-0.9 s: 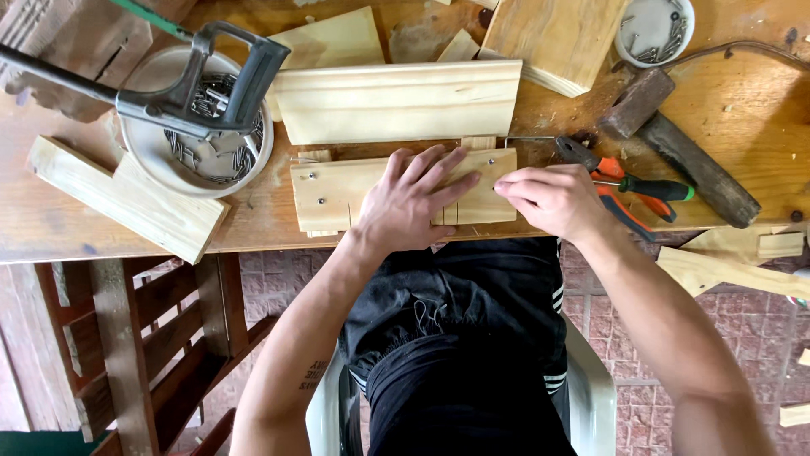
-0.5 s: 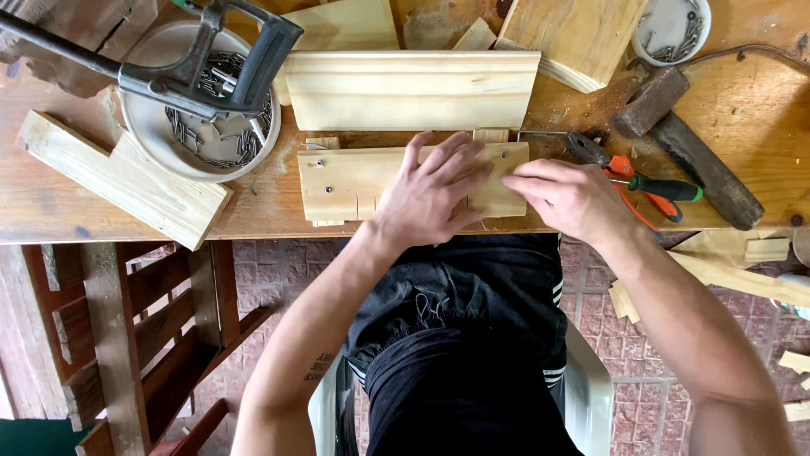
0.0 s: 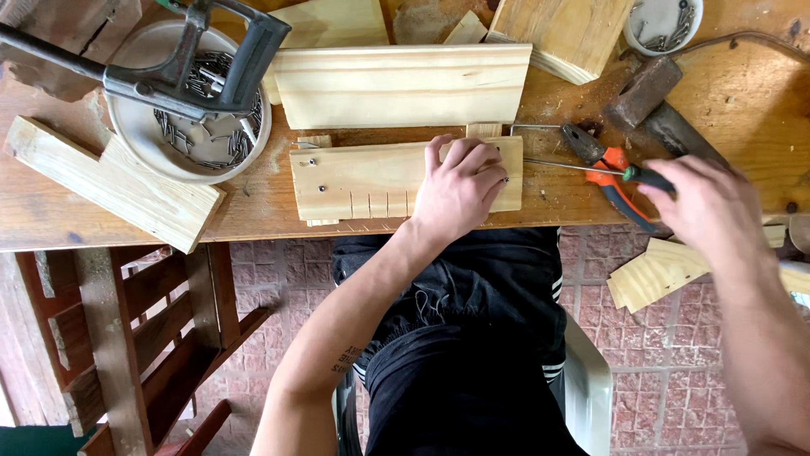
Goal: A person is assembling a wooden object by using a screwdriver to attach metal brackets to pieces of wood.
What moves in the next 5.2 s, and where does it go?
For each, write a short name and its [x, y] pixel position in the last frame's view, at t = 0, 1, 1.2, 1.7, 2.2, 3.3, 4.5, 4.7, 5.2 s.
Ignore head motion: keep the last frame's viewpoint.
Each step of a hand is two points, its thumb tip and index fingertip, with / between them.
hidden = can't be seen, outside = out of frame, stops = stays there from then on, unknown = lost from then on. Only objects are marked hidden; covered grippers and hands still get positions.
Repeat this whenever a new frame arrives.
screwdriver with green and black handle: [632, 175] [632, 208] [625, 210] [564, 228] [596, 226] [616, 206] [556, 218] [560, 211] [602, 203]
right hand: [646, 197]/[648, 162] [705, 228]/[648, 203] [697, 227]/[637, 206] [622, 260]/[588, 231] [625, 258]/[627, 228] [641, 237]/[672, 202] [571, 253]/[604, 221] [561, 246]/[619, 223] [601, 227]/[647, 204]

